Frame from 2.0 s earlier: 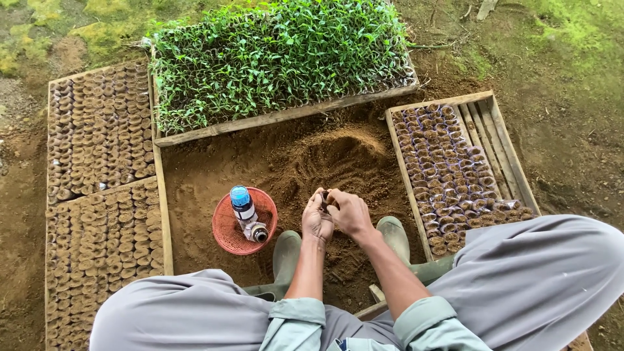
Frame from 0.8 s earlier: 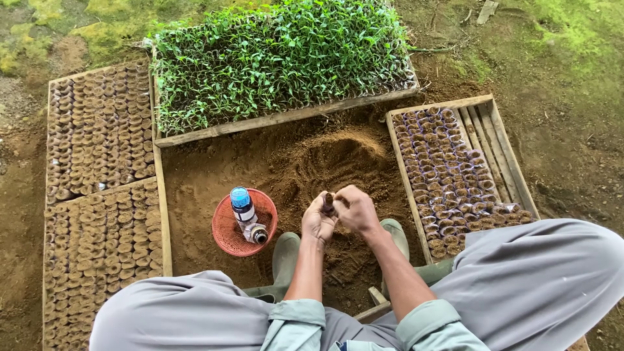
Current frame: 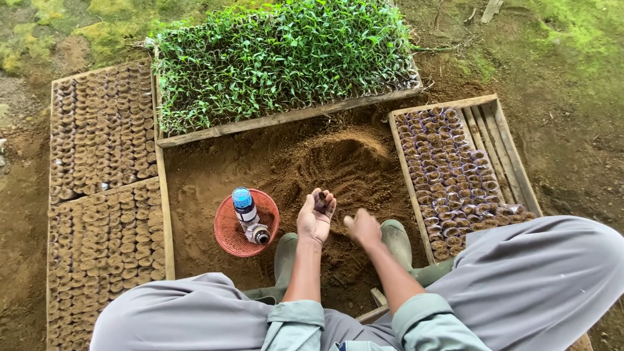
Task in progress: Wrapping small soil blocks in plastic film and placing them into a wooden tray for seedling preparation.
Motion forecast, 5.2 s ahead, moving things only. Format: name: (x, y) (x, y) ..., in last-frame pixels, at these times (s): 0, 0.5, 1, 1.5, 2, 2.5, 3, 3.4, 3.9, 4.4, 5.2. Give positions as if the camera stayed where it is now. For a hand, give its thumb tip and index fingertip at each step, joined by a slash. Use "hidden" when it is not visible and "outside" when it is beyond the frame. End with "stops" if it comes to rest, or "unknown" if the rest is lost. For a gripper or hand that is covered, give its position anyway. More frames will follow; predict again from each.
small soil block in plastic sleeve: (321, 203) (325, 203) (326, 202) (328, 205) (335, 202) (333, 202) (334, 203) (338, 207) (343, 201) stops
left hand: (307, 194)/(317, 189) (311, 195)/(319, 189) (314, 195)/(322, 190) (319, 195)/(325, 191) (326, 192)/(333, 188) (321, 194)/(330, 191) (324, 193)/(334, 190) (325, 193)/(337, 192) (351, 200)/(347, 191) (333, 195)/(340, 191) (336, 194)/(344, 190)
right hand: (346, 220)/(354, 222) (335, 236)/(341, 231) (349, 194)/(345, 192) (338, 199)/(326, 194) (336, 202)/(338, 192) (339, 207)/(335, 202) (336, 211)/(335, 202) (339, 201)/(342, 199) (348, 192)/(348, 196) (345, 194)/(347, 187) (339, 196)/(343, 189)

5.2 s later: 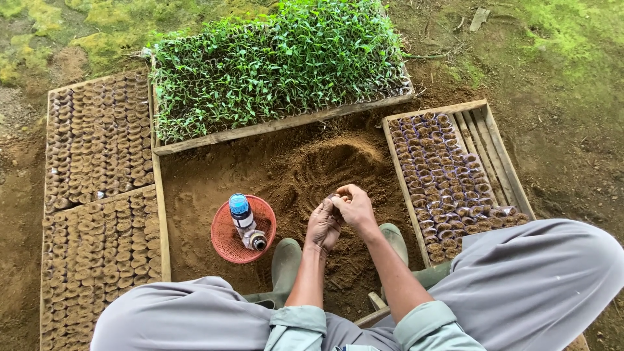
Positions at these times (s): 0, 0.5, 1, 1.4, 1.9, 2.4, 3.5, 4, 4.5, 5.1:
small soil block in plastic sleeve: (333, 203) (329, 199) (326, 198) (329, 200) (326, 200) (324, 203) (373, 206) (394, 205) (405, 205) (416, 205)
left hand: (328, 199)/(335, 195) (316, 197)/(324, 191) (316, 198)/(324, 191) (315, 201)/(325, 193) (312, 199)/(325, 193) (305, 196)/(325, 193) (363, 200)/(369, 191) (388, 203)/(388, 193) (397, 199)/(402, 193) (414, 200)/(415, 196)
right hand: (331, 200)/(334, 193) (343, 191)/(343, 198) (332, 190)/(340, 187) (321, 197)/(330, 191) (320, 199)/(324, 194) (346, 191)/(351, 191) (382, 206)/(379, 204) (402, 207)/(398, 206) (415, 203)/(417, 198) (427, 202)/(421, 195)

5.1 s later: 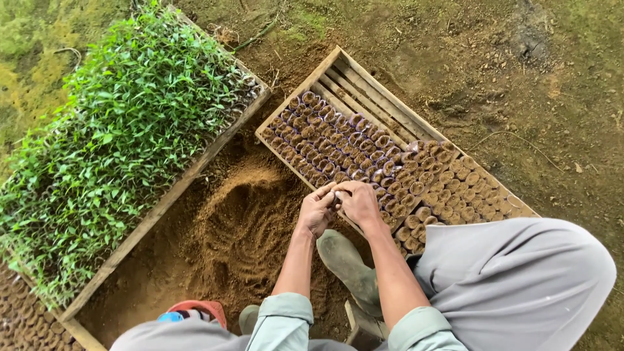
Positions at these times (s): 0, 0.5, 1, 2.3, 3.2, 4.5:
small soil block in plastic sleeve: (335, 198) (365, 131) (361, 129) (363, 128) hidden hidden
left hand: (333, 192)/(332, 184) (336, 158)/(330, 155) (336, 166)/(333, 164) (329, 187)/(328, 183) (286, 257)/(285, 251) (217, 304)/(246, 275)
right hand: (340, 194)/(331, 190) (367, 128)/(361, 123) (362, 126)/(358, 124) (360, 128)/(354, 127) (290, 237)/(284, 237) (246, 269)/(248, 275)

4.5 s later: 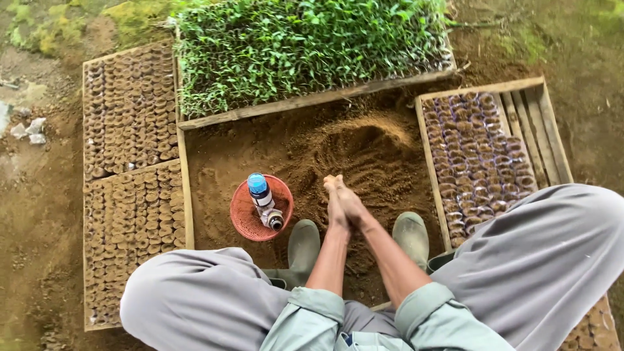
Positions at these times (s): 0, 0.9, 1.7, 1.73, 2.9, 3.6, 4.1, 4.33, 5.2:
bottle with blue cap: (260, 192) (260, 192) (260, 192) (260, 192) (260, 192) (263, 178) (247, 188) (248, 192) (255, 210)
small brown glass bottle: (273, 219) (273, 219) (262, 210) (260, 210) (264, 208) (272, 202) (279, 197) stops
bunch of plastic film sleeves: hidden hidden (270, 208) (270, 208) (276, 184) (290, 186) (290, 190) (292, 187) (298, 183)
left hand: (325, 176)/(345, 179) (333, 185)/(337, 187) (254, 210)/(249, 209) (252, 210)/(246, 208) (257, 205)/(250, 201) (263, 183)/(256, 177) (256, 187)/(235, 178) (255, 193)/(234, 185) (284, 182)/(286, 182)
right hand: (346, 176)/(338, 183) (354, 174)/(350, 196) (293, 193)/(292, 194) (292, 193)/(290, 194) (284, 190)/(289, 185) (297, 193)/(303, 189) (298, 196)/(303, 193) (296, 195)/(302, 191) (301, 182)/(308, 181)

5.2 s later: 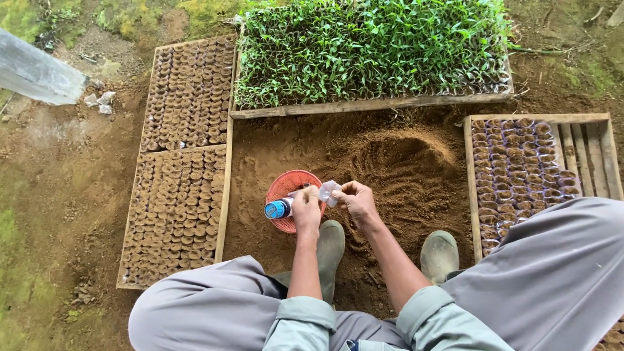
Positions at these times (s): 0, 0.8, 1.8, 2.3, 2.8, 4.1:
bunch of plastic film sleeves: (329, 192) (362, 189) (379, 189) stops
left hand: (315, 189)/(316, 190) (355, 189)/(357, 187) (364, 181)/(368, 186) (366, 182)/(368, 191) (368, 183)/(370, 192) (369, 187)/(364, 187)
right hand: (331, 192)/(338, 192) (378, 192)/(378, 186) (382, 201)/(386, 190) (379, 200)/(381, 198) (383, 197)/(382, 195) (386, 188)/(385, 189)

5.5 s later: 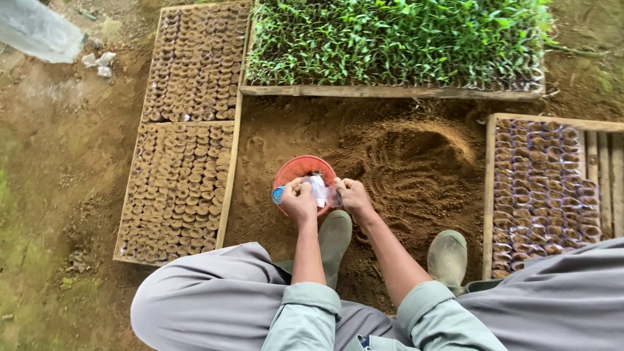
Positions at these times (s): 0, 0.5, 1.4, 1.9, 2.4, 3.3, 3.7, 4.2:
single plastic film sleeve: hidden hidden hidden (344, 179) (381, 182) (395, 190) (401, 189) (402, 192)
left hand: (308, 185)/(300, 179) (298, 181)/(295, 174) (292, 177)/(289, 171) (340, 182)/(337, 172) (363, 176)/(366, 179) (389, 194)/(381, 181) (388, 190)/(388, 185) (393, 194)/(393, 187)
right hand: (334, 177)/(335, 192) (326, 179)/(322, 181) (326, 182)/(329, 174) (352, 175)/(350, 177) (391, 181)/(389, 183) (402, 190)/(399, 194) (399, 192)/(401, 195) (401, 196)/(401, 194)

